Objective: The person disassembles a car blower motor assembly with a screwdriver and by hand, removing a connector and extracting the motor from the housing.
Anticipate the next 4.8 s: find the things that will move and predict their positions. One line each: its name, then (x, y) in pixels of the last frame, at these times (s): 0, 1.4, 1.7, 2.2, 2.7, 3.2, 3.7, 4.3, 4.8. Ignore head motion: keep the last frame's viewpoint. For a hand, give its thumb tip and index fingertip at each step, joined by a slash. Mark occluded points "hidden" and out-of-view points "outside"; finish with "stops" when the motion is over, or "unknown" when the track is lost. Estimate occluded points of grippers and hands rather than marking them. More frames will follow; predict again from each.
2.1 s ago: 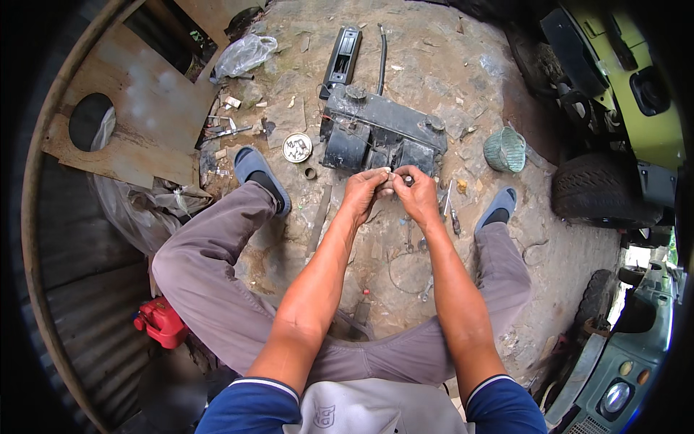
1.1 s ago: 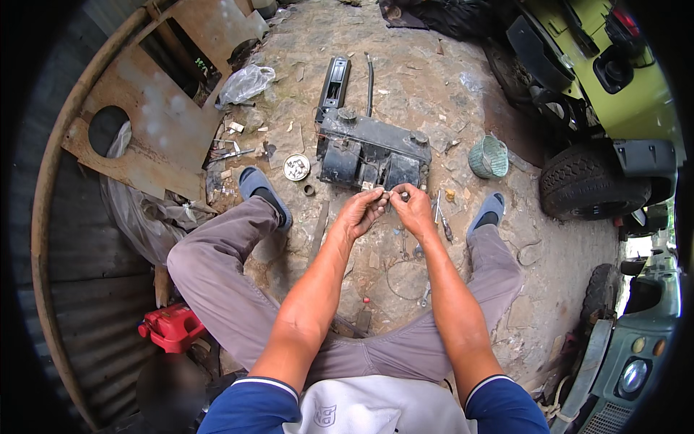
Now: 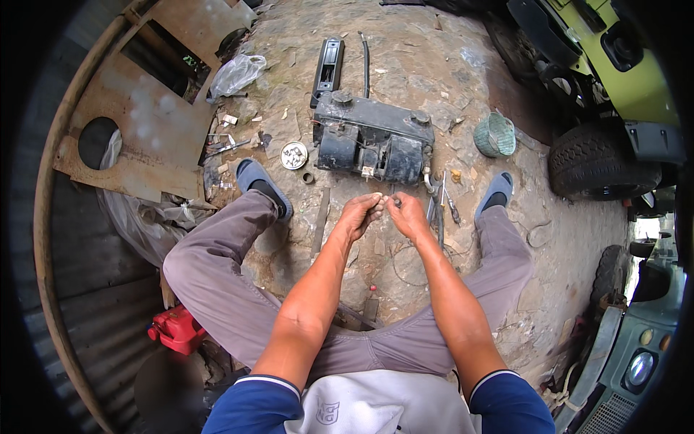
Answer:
black-handled screwdriver: (397, 202) (392, 208) (386, 209) (390, 225) (390, 203) (390, 183) (389, 163) (385, 160) (390, 164)
left hand: (376, 196)/(381, 195) (370, 206)/(374, 204) (366, 209)/(371, 208) (306, 178)/(308, 181) (293, 159)/(292, 163) (347, 194)/(350, 199) (354, 190)/(356, 195) (318, 174)/(308, 176) (325, 164)/(315, 168)
right hand: (388, 199)/(392, 200) (379, 206)/(383, 207) (374, 205)/(378, 209) (379, 222)/(383, 228) (378, 196)/(383, 201) (377, 182)/(383, 180) (387, 134)/(386, 140) (385, 140)/(390, 145) (390, 135)/(402, 143)

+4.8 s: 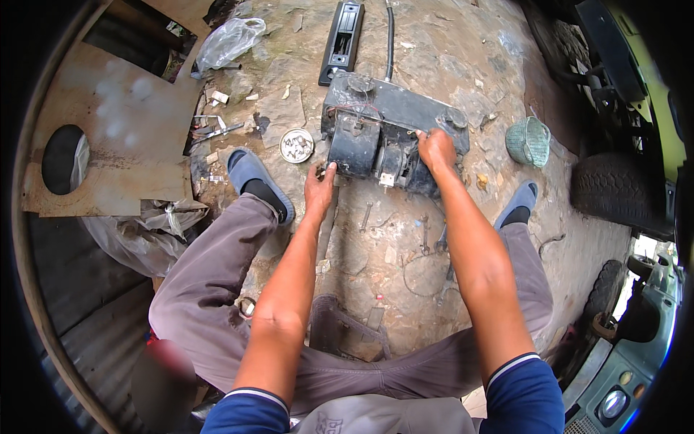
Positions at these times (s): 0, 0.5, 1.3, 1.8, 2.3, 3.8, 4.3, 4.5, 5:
black blower motor assembly with hose: (394, 132) (391, 136) (388, 140) (399, 135) (405, 143) (417, 114) stops
black-handled screwdriver: (413, 166) hidden hidden (463, 206) (501, 199) hidden hidden hidden (453, 209)
small white connector: (386, 179) (386, 179) (386, 179) (386, 179) (386, 179) (444, 152) (404, 221) (414, 220) (414, 220)
left hand: (335, 163)/(323, 162) (333, 155)/(322, 158) (324, 135)/(331, 141) (347, 109)/(346, 125) (354, 89)/(354, 127) (384, 73)/(349, 87) (381, 65)/(345, 83) (383, 66)/(347, 83) (366, 66)/(337, 82)
right hand: (417, 132)/(429, 141) (422, 139)/(435, 154) (440, 197)/(445, 191) (462, 183)/(460, 184) (478, 170)/(478, 182) (435, 155)/(446, 159) (401, 220)/(410, 224) (423, 201)/(427, 205) (480, 152)/(478, 159)

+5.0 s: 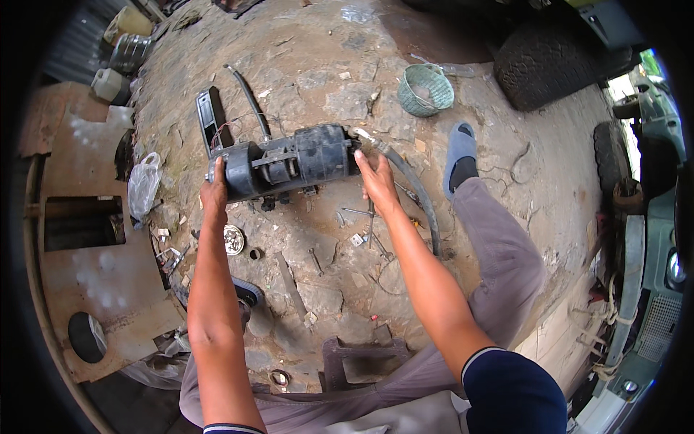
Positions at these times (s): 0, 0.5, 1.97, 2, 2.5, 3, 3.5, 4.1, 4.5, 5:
black blower motor assembly with hose: (282, 165) (288, 158) (308, 197) (309, 197) (304, 196) (304, 203) (305, 204) (308, 207) stops
black-handled screwdriver: (371, 217) (361, 181) (415, 258) (419, 252) (392, 225) (317, 239) (300, 243) (301, 249) stops
left hand: (219, 159)/(218, 178) (224, 148)/(226, 173) (233, 179)/(240, 203) (233, 179)/(240, 203) (250, 172)/(239, 174) (286, 227)/(260, 174) (286, 229)/(260, 176) (287, 231)/(261, 180) (289, 236)/(261, 183) (289, 236)/(261, 184)
right hand: (356, 153)/(372, 153) (374, 119)/(362, 129) (407, 211)/(423, 223) (416, 208)/(427, 221) (429, 230)/(419, 222) (335, 254)/(328, 264) (314, 259)/(306, 268) (315, 263)/(307, 271) stops

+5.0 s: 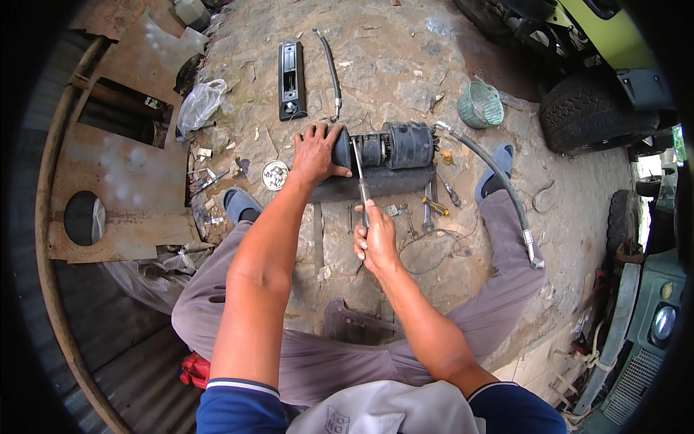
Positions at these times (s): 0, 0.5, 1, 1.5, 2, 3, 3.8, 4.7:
right hand: (372, 202)/(357, 210) (365, 204)/(355, 213) (360, 207)/(352, 218) (363, 207)/(352, 216) (364, 206)/(352, 214) (373, 203)/(357, 210) (376, 193)/(356, 195) (372, 192)/(356, 185)

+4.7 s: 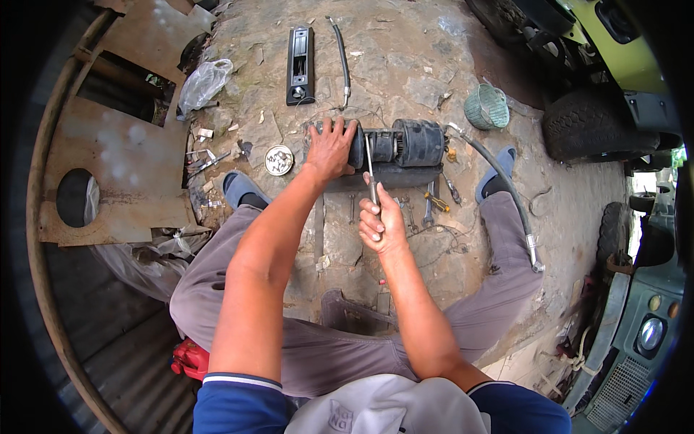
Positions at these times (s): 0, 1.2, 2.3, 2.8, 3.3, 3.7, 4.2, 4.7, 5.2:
black-handled screwdriver: (372, 182) (404, 156) (491, 197) (505, 184) (498, 167) (497, 165) (441, 210) (428, 197) (428, 197)
yellow and gray screwdriver: (434, 200) (434, 200) (434, 200) (434, 200) (434, 200) (434, 200) (434, 200) (432, 202) (430, 237)
left hand: (348, 171)/(353, 122) (351, 182)/(354, 128) (353, 179)/(351, 127) (377, 160)/(384, 137) (380, 151)/(384, 139) (380, 151)/(383, 139) (381, 150)/(387, 138) (383, 154)/(388, 142) (386, 137)/(391, 128)
right hand: (383, 186)/(368, 177) (380, 202)/(369, 191) (413, 207)/(408, 200) (417, 206)/(407, 200) (417, 206)/(407, 202) (415, 208)/(405, 206) (395, 247)/(404, 246) (434, 210)/(436, 201) (431, 248)/(435, 244)

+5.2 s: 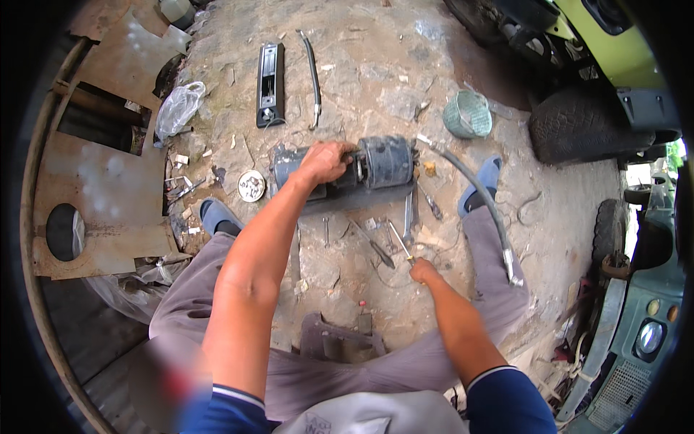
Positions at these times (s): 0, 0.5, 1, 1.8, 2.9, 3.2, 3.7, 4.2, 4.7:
yellow and gray screwdriver: (408, 254) (386, 242) (375, 228) (378, 228) (377, 228) (372, 227) (371, 228) (378, 225) (380, 224)
right hand: (410, 264)/(415, 259) (394, 255)/(383, 252) (379, 239)/(367, 237) (382, 239)/(368, 237) (387, 238)/(365, 238) (378, 239)/(364, 237) (377, 240)/(362, 238) (390, 233)/(369, 236) (382, 236)/(390, 234)

